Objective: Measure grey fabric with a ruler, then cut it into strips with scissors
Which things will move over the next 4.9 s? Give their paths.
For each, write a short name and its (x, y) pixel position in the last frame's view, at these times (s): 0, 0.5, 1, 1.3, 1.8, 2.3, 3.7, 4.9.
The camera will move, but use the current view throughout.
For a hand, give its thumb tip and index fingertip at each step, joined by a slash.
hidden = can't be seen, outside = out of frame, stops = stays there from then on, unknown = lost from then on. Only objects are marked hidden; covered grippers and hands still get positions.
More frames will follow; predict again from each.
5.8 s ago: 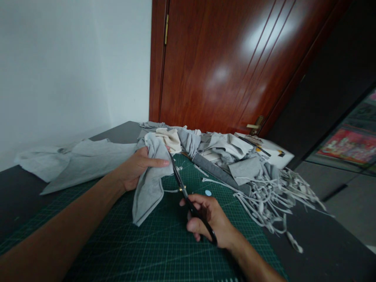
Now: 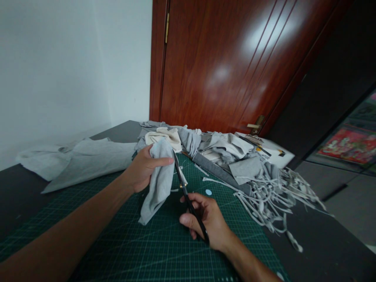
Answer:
small grey fabric piece: (160, 179) (159, 182) (159, 182) (158, 182) (158, 182) (158, 184) (158, 185) (157, 187)
left hand: (179, 163)/(170, 150) (178, 161)/(172, 149) (178, 161)/(171, 148) (176, 158)/(168, 145) stops

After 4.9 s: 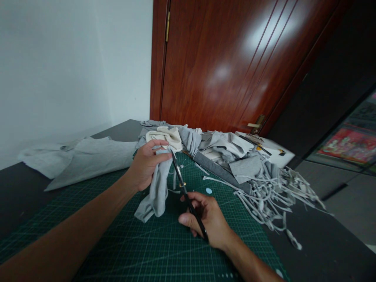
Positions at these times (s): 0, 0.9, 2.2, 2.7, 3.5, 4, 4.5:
black-handled scissors: (186, 197) (187, 196) (193, 211) (208, 231) (222, 236) (209, 235) (217, 185)
small grey fabric piece: (158, 185) (157, 186) (162, 202) (164, 203) (165, 205) (165, 211) (186, 196)
left hand: (176, 156)/(168, 144) (177, 159)/(170, 146) (187, 156)/(182, 160) unknown
right hand: (173, 224)/(179, 204) (173, 220)/(180, 206) (178, 238)/(181, 215) (191, 250)/(193, 232) (217, 245)/(208, 236) (201, 238)/(204, 241) (199, 199)/(206, 188)

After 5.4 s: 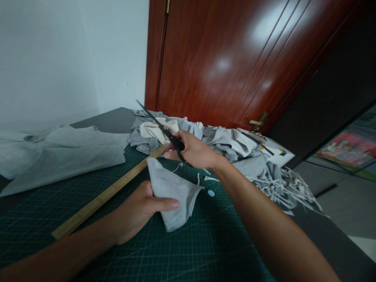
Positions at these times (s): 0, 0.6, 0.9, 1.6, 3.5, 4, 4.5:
black-handled scissors: (167, 134) (214, 175) (218, 174) (212, 182) (193, 196) (188, 202) (186, 205)
small grey fabric piece: (175, 192) (181, 182) (184, 195) (183, 203) hidden (143, 141) (142, 143)
left hand: (180, 204)/(181, 188) (199, 183)/(193, 177) (203, 204)/(192, 211) (203, 223)/(202, 205) unknown
right hand: (165, 152)/(174, 145) (198, 182)/(206, 183) (201, 183)/(209, 182) (196, 191)/(206, 189) (179, 210)/(179, 197) (178, 233)/(174, 195) (169, 245)/(171, 209)

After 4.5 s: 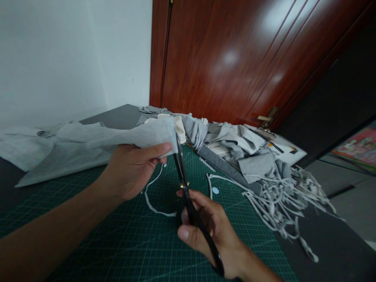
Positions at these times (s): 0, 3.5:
small grey fabric piece: (144, 136) (149, 142)
left hand: (176, 143)/(162, 142) (178, 161)/(165, 166)

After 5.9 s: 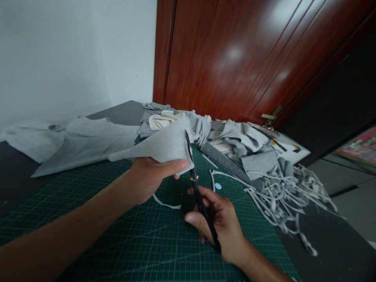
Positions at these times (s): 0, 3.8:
small grey fabric piece: (163, 145) (168, 155)
left hand: (190, 158)/(175, 162) (190, 172)/(190, 157)
right hand: (180, 224)/(184, 196) (182, 224)/(188, 190)

